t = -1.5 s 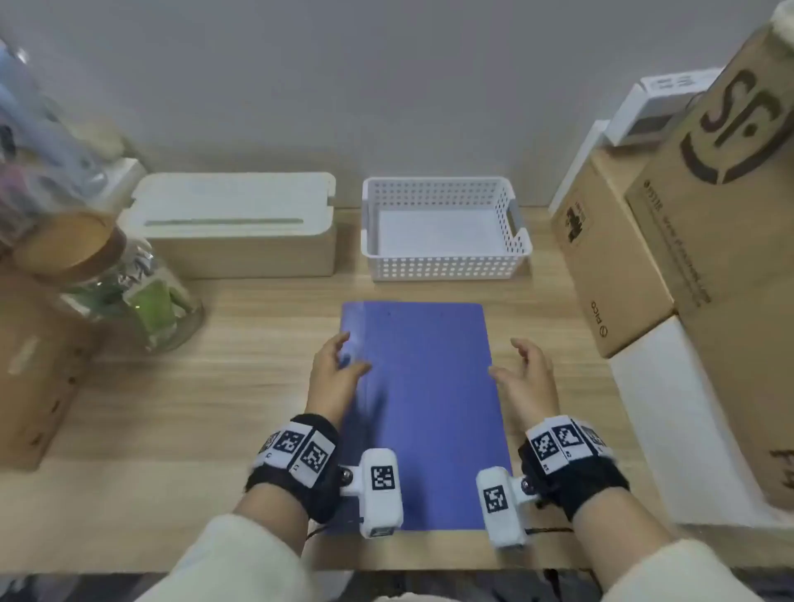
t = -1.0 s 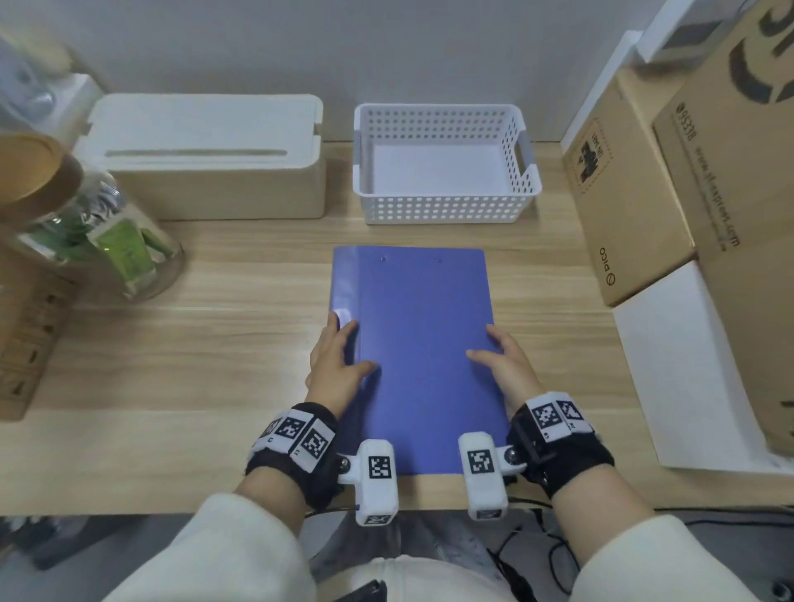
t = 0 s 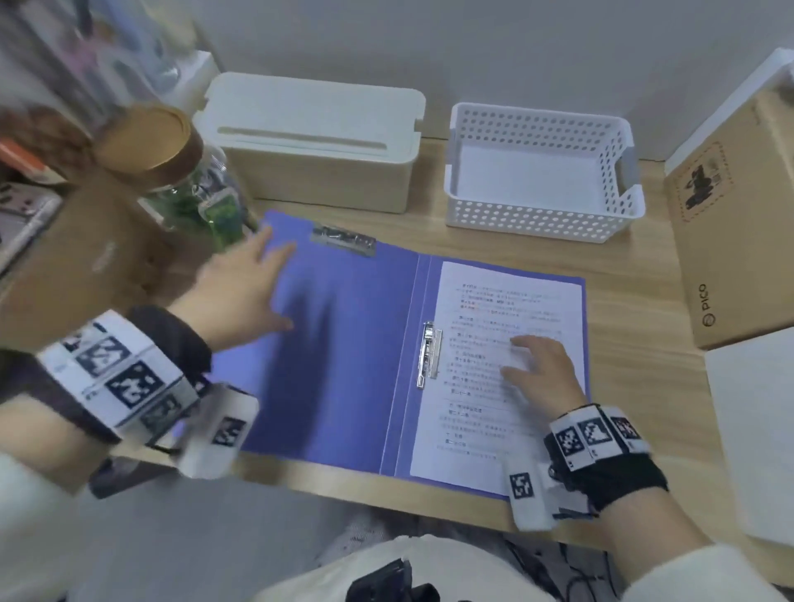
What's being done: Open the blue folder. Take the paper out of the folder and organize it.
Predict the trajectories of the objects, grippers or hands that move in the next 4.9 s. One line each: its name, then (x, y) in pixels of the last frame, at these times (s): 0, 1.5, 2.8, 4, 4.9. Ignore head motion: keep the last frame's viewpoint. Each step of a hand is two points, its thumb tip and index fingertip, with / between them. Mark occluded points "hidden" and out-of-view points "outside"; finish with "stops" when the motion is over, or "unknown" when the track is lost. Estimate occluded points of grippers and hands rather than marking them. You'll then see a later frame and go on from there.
stack of printed papers: (499, 372) (499, 372) (513, 372) (398, 293) (459, 314)
densely printed paper sheet: hidden hidden hidden (523, 378) (505, 301)
left hand: (287, 326)/(291, 238) (437, 396)/(422, 313) (449, 408)/(445, 407) (372, 347)/(381, 331) (406, 337)/(428, 337)
right hand: (502, 368)/(508, 341) (587, 391)/(557, 356) (590, 411)/(596, 406) (563, 416)/(589, 421) (584, 350)/(582, 345)

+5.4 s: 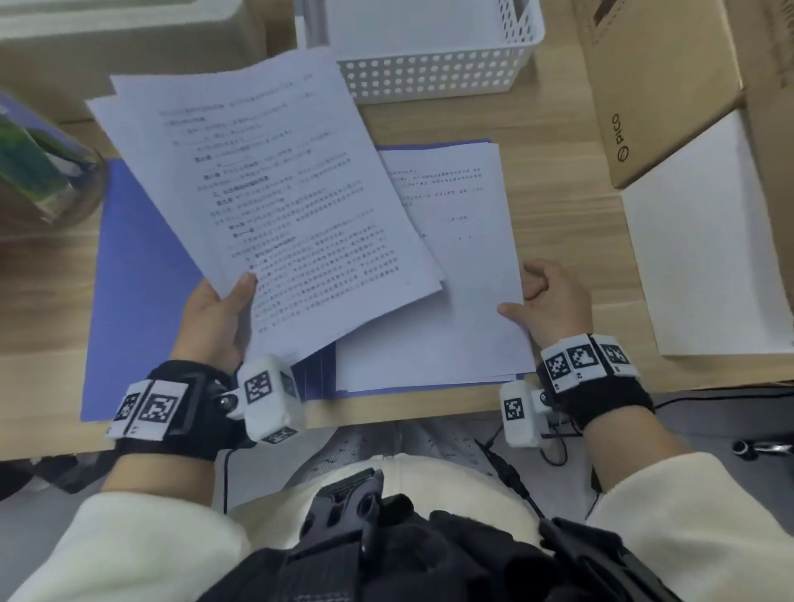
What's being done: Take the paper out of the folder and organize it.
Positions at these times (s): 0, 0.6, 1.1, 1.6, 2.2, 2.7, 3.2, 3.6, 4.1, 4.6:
stack of printed papers: (267, 211) (329, 198) (288, 177) (207, 220) (239, 240) (226, 224) (274, 263) (291, 257) (187, 213) (218, 225)
densely printed paper sheet: (283, 205) (337, 186) (289, 165) (202, 214) (237, 240) (217, 225) hidden hidden hidden hidden
mostly blank paper sheet: (440, 267) (509, 265) (410, 295) (318, 316) (347, 315) (364, 332) hidden hidden hidden hidden
densely printed paper sheet: hidden hidden (474, 280) (421, 262) (457, 233) (519, 112) (280, 268) (296, 262) (182, 214) (214, 232)
printed form sheet: hidden hidden hidden hidden hidden hidden (437, 245) (437, 245) (428, 260) (427, 265)
left hand: (254, 275)/(261, 255) (288, 257)/(302, 235) (273, 255)/(274, 224) (207, 298)/(217, 296) (222, 307)/(217, 293) (223, 309)/(223, 281) (215, 296)/(254, 286) (221, 296)/(243, 286) (181, 301)/(175, 273) (200, 307)/(185, 277)
right hand: (500, 304)/(523, 264) (556, 266)/(560, 263) (530, 263)/(527, 250) (484, 300)/(504, 296) (545, 270)/(542, 265) (576, 200)/(566, 203) (377, 268)/(367, 251) (448, 277)/(448, 254) (482, 284)/(515, 246) (479, 277)/(510, 251)

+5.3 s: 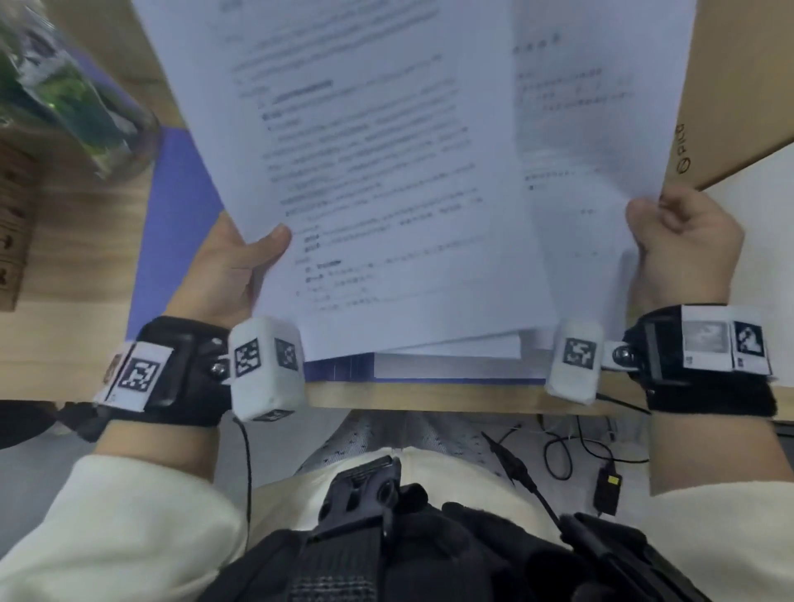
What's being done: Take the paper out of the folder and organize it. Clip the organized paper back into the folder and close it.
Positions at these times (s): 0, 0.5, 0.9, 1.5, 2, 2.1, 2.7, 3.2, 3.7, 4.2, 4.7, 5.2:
stack of printed papers: (366, 161) (470, 164) (313, 172) (285, 185) (279, 199) (281, 205) (351, 241) (326, 247) (326, 246) (356, 225) (405, 243) (464, 215)
densely printed paper sheet: (366, 155) (470, 151) (314, 166) (279, 185) (274, 198) (275, 208) hidden hidden hidden hidden hidden hidden
printed sheet with blank lines: hidden hidden (496, 261) (475, 255) (512, 228) (583, 198) (361, 245) (327, 252) (321, 251) (351, 231) (400, 242) hidden
printed form sheet: hidden hidden hidden hidden hidden (445, 243) (445, 243) (445, 243) (493, 249) (660, 141) (653, 106) (465, 215)
left hand: (287, 230)/(292, 186) (384, 212)/(361, 157) (281, 254)/(287, 222) (268, 270)/(265, 242) (257, 275)/(255, 247) (255, 278)/(260, 250) (274, 253)/(316, 262) (283, 293)/(291, 267) (287, 296)/(292, 271) (306, 276)/(314, 249) (358, 261)/(362, 239) (399, 258)/(405, 220)
right hand: (629, 206)/(638, 181) (576, 201)/(579, 180) (596, 289)/(598, 282) (522, 293)/(549, 272) (594, 264)/(594, 266) (676, 241)/(673, 226) (478, 249)/(475, 236) (563, 285)/(569, 266) (571, 273)/(571, 258) (711, 224)/(719, 213) (662, 224)/(676, 216) (535, 274)/(562, 243)

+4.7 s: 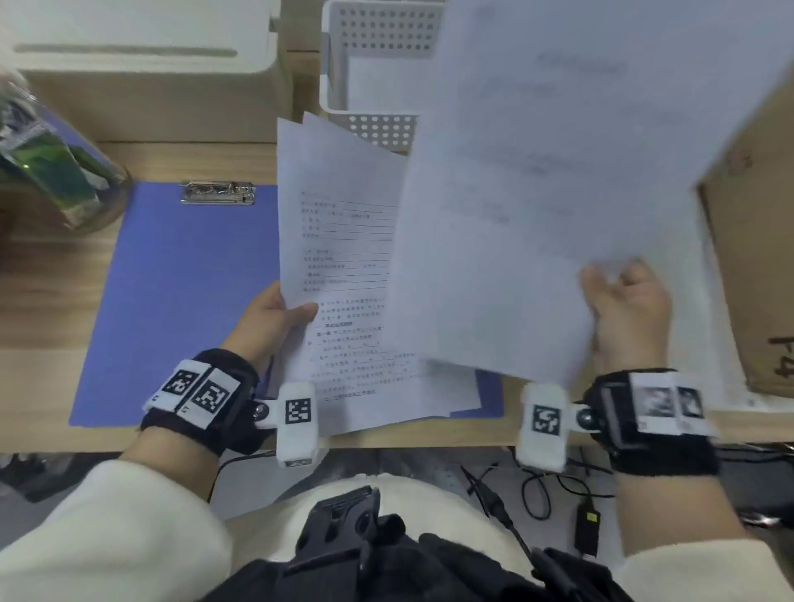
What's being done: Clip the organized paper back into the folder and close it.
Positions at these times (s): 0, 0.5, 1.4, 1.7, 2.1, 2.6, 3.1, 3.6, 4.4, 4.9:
stack of printed papers: (360, 285) (412, 260) (466, 156) (486, 134) (465, 170) (476, 178) (470, 212) (483, 167) (413, 291) (409, 290)
printed form sheet: (546, 174) (412, 260) (466, 155) (486, 134) (465, 169) (476, 178) (470, 212) (483, 166) (413, 290) (408, 290)
left hand: (315, 303)/(321, 283) (352, 300)/(357, 265) (365, 170)/(364, 139) (372, 165)/(362, 115) (379, 179)/(373, 137) outside (389, 208)/(402, 183) (394, 196)/(399, 179) (314, 239)/(313, 217) (310, 272)/(324, 267)
right hand: (577, 267)/(586, 260) (479, 312)/(503, 283) (555, 206)/(556, 198) (559, 198)/(567, 168) (531, 218)/(540, 200) (528, 218)/(532, 209) (532, 238)/(544, 219) (521, 242)/(527, 219) (459, 295)/(460, 290) (455, 297)/(458, 292)

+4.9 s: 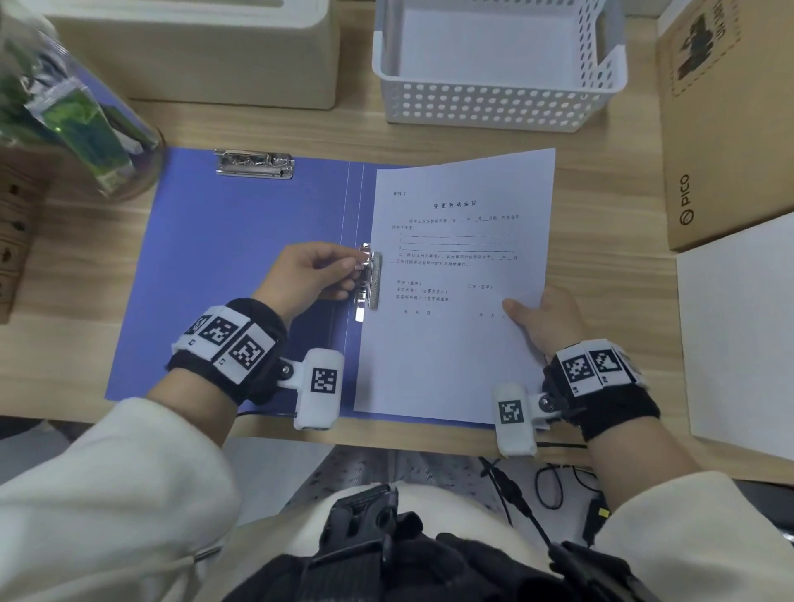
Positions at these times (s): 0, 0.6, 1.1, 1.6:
left hand: (350, 261)/(367, 257) (362, 282)/(356, 270) (365, 302)/(357, 282) (289, 279)/(264, 257)
right hand: (504, 298)/(507, 291) (506, 297)/(508, 288) (506, 298)/(508, 289) (521, 309)/(546, 281)

